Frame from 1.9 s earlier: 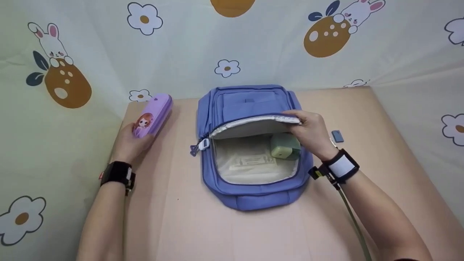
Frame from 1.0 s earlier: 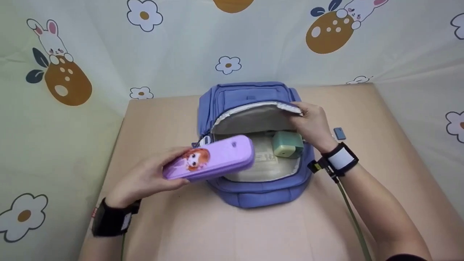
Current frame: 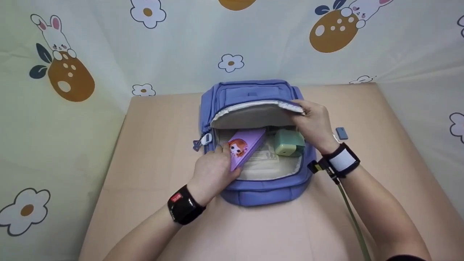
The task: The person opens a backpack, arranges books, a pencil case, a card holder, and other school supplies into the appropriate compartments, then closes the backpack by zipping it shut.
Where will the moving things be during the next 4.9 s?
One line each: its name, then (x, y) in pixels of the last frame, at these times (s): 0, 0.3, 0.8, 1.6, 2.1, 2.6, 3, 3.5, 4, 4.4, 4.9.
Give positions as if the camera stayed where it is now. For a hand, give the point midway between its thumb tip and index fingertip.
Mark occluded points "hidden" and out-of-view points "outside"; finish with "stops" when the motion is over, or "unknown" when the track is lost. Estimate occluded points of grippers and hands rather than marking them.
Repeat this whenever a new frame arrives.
purple pencil case: (243, 146) (246, 138) (246, 136) (243, 152) hidden hidden hidden hidden hidden hidden hidden
left hand: (230, 158) (237, 152) (241, 151) (242, 138) (244, 166) (241, 178) (240, 179) (240, 181) (265, 172) (293, 168) (301, 161)
right hand: (285, 109) (283, 110) (283, 114) (292, 131) (307, 158) (300, 167) (297, 170) (296, 170) (300, 165) (309, 125) (300, 120)

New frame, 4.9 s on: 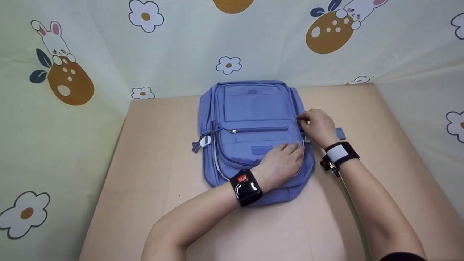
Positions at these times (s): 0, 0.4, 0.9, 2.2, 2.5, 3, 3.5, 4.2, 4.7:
left hand: (298, 162) (295, 162) (295, 161) (296, 164) (296, 165) (282, 173) (268, 173) (265, 176) (261, 178)
right hand: (297, 121) (300, 124) (303, 137) (304, 140) (306, 153) (306, 156) (306, 157) (305, 169) (302, 178)

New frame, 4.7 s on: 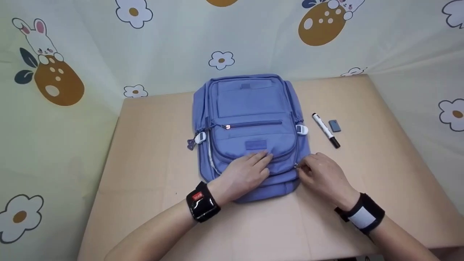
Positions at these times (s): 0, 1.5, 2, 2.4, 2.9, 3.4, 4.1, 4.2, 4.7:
left hand: (257, 173) (234, 174) (212, 173) (213, 173) (214, 173) (213, 172) (210, 167) (210, 168) (216, 170)
right hand: (297, 171) (272, 184) (274, 183) (272, 184) (253, 186) (244, 186) (243, 185) (242, 186) (234, 187)

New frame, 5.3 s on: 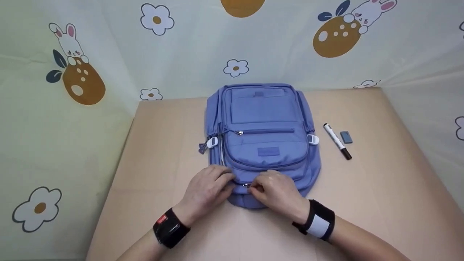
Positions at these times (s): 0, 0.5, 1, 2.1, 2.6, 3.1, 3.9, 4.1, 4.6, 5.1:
left hand: (231, 182) (243, 190) (236, 188) (223, 182) (221, 182) (220, 183) (217, 179) (213, 174) (210, 164) (210, 160)
right hand: (248, 191) (247, 193) (270, 183) (273, 180) (274, 180) (264, 181) (246, 181) stops

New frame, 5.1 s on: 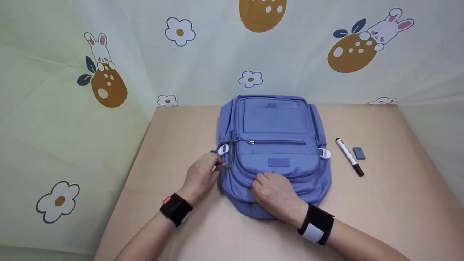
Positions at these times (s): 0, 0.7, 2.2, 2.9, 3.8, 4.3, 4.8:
left hand: (221, 167) (221, 151) (221, 137) (231, 143) (229, 145) (228, 147) (230, 163)
right hand: (253, 189) (253, 188) (253, 189) (263, 178) (236, 135) stops

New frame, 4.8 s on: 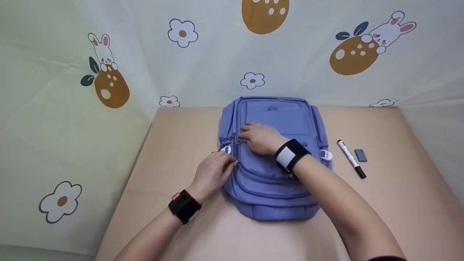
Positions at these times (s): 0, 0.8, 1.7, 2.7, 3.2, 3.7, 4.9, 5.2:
left hand: (232, 164) (231, 165) (242, 180) (242, 181) (247, 183) (256, 186) (258, 187) (267, 186)
right hand: (238, 139) (244, 156) (243, 158) (279, 181) (280, 180) (281, 181) (305, 179) (305, 179)

